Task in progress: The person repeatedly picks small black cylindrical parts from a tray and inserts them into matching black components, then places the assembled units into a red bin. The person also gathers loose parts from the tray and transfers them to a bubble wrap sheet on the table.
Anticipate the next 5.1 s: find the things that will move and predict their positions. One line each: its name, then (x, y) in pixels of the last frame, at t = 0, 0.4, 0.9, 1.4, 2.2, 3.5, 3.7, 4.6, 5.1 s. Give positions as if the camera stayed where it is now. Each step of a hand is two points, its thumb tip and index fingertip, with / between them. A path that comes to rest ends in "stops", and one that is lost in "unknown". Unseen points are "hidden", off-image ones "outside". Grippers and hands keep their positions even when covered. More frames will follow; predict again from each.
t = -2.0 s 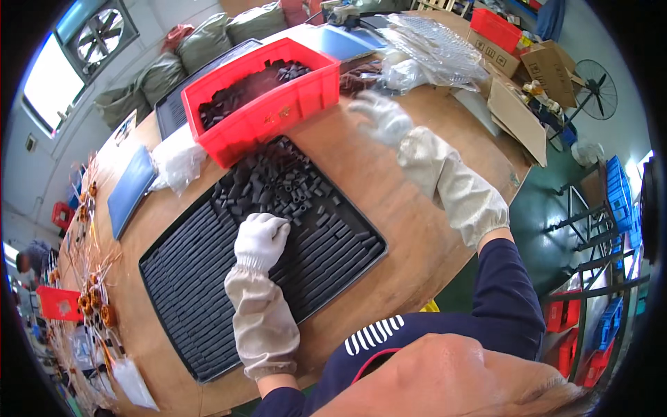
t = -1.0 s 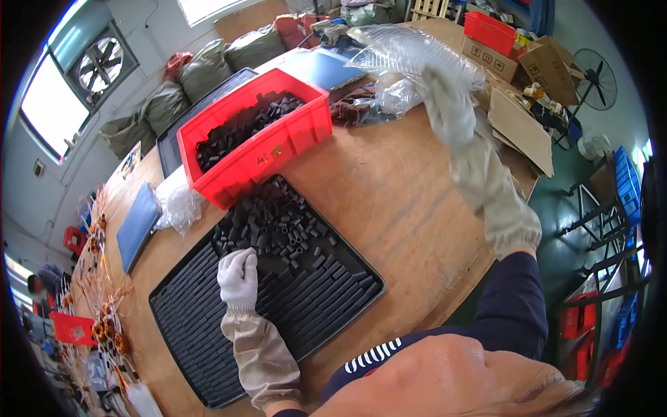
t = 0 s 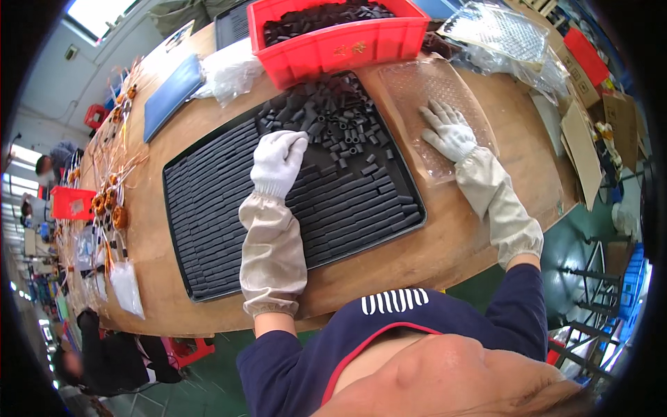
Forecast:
heap of small black tubes: (333, 117) (334, 114) (342, 118) (335, 114) (331, 115) (319, 113) (312, 113) (316, 110) (318, 120)
left hand: (302, 142)/(302, 135) (316, 118)/(299, 95) (361, 105)/(346, 80) (305, 79)/(297, 76) (292, 119)/(276, 94) (245, 149)/(241, 143) (271, 128)/(265, 110) (262, 120)/(266, 115) (303, 133)/(296, 106)
right hand: (426, 136)/(425, 109) (371, 110)/(366, 86) (382, 100)/(381, 79) (379, 113)/(374, 97) (352, 113)/(345, 104) (307, 131)/(297, 111) (302, 132)/(295, 118) (315, 163)/(302, 154) (314, 123)/(305, 113)

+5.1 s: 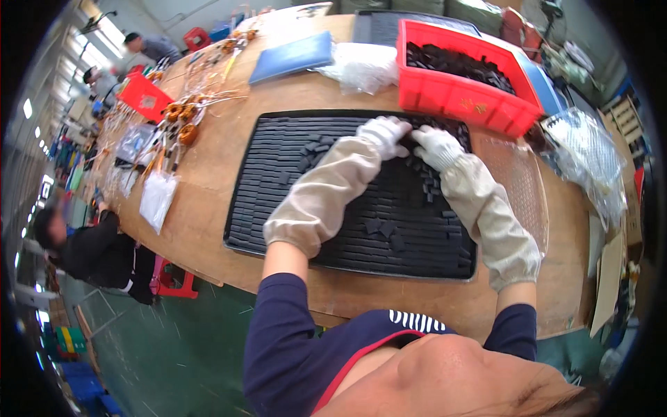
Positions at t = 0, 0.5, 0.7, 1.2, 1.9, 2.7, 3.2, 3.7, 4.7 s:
left hand: (404, 155)/(408, 129) (409, 139)/(414, 132) (412, 155)/(422, 138) (392, 136)/(397, 129) (384, 173)/(385, 156) (378, 175)/(381, 158) (378, 176)/(382, 159) (381, 178)/(384, 161) (386, 178)/(386, 160)
right hand: (417, 152)/(413, 139) (428, 141)/(424, 135) (421, 154)/(416, 147) (399, 221)/(388, 203) (456, 167)/(448, 147) (457, 152)/(459, 143) (484, 171)/(483, 161) (482, 173)/(476, 164) (446, 157)/(440, 150)

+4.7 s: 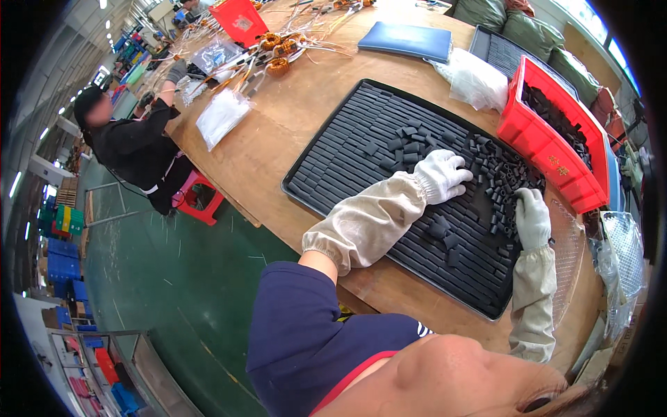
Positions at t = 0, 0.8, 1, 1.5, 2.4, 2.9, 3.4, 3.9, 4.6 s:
left hand: (461, 193)/(468, 177) (457, 186)/(468, 176) (456, 187)/(468, 176) (455, 186)/(467, 175) (456, 187)/(468, 176) (491, 209)/(506, 184) (488, 210)/(504, 188) (491, 209)/(508, 176) (487, 205)/(507, 174)
right hand: (520, 201)/(518, 191) (513, 211)/(516, 203) (506, 210)/(509, 203) (508, 184)/(510, 172) (506, 219)/(518, 189) (500, 202)/(516, 182) (494, 228)/(508, 193) (496, 211)/(511, 185) (493, 207)/(510, 193)

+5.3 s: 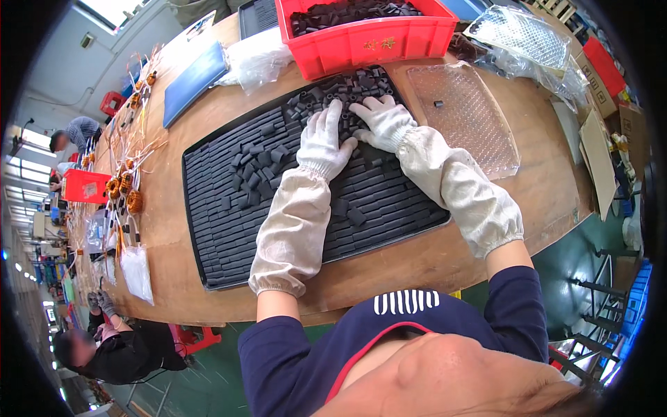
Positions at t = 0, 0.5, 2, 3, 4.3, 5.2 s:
left hand: (351, 142)/(335, 103) (349, 143)/(337, 103) (326, 123)/(301, 99) (329, 125)/(310, 103) (332, 126)/(319, 105) (328, 126)/(315, 106)
right hand: (359, 135)/(355, 107) (356, 129)/(352, 111) (343, 131)/(328, 98) (347, 113)/(344, 100) (349, 138)/(332, 104) (331, 125)/(327, 113)

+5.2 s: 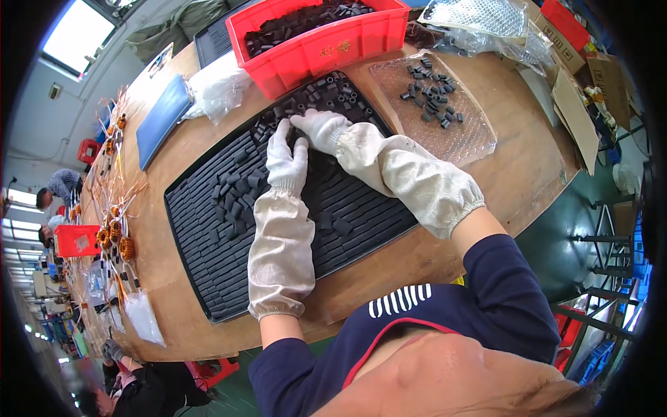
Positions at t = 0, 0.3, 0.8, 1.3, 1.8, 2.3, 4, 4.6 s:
heap of small black tubes: (318, 106) (310, 118) (329, 121) (329, 121) (329, 121) (329, 121) (302, 122) (325, 121)
left hand: (300, 141)/(284, 122) (300, 140)/(286, 121) (306, 139)/(294, 122) (306, 141)/(295, 123) (307, 141)/(297, 124) (307, 142)/(299, 127) (315, 171)/(326, 172) (309, 147)/(316, 137)
right hand: (303, 139)/(297, 127) (314, 106)/(317, 98) (433, 93)/(431, 82) (440, 95)/(437, 88) (448, 133)/(444, 129) (381, 146)/(366, 134) (316, 119)/(314, 99) (375, 84)/(373, 73)

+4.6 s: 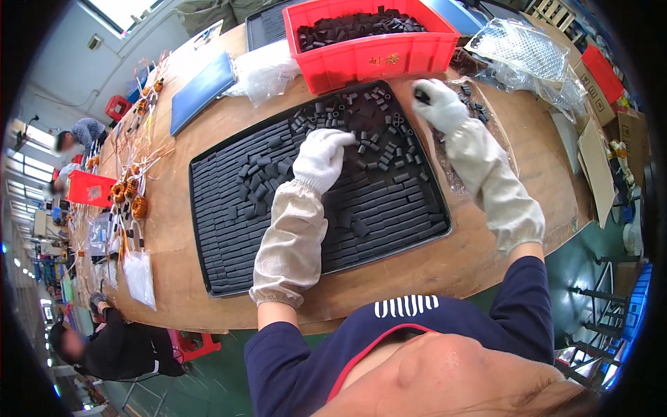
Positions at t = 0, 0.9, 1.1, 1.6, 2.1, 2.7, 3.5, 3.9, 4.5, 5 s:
heap of small black tubes: (365, 123) (365, 123) (365, 123) (365, 123) (365, 123) (334, 126) (345, 120) (353, 130) (356, 111) (363, 111)
left hand: (342, 148)/(351, 139) (417, 89)/(412, 67) (421, 127)/(424, 96) (293, 139)/(294, 134) (319, 172)/(327, 156) stops
right hand: (414, 101)/(414, 89) (448, 125)/(450, 112) (450, 126)/(457, 111) (469, 111)/(467, 100) (348, 163)/(338, 159) (346, 132)/(340, 125) (307, 125)/(299, 117) (376, 106)/(364, 102) (330, 139)/(326, 122) (330, 125)/(323, 117)

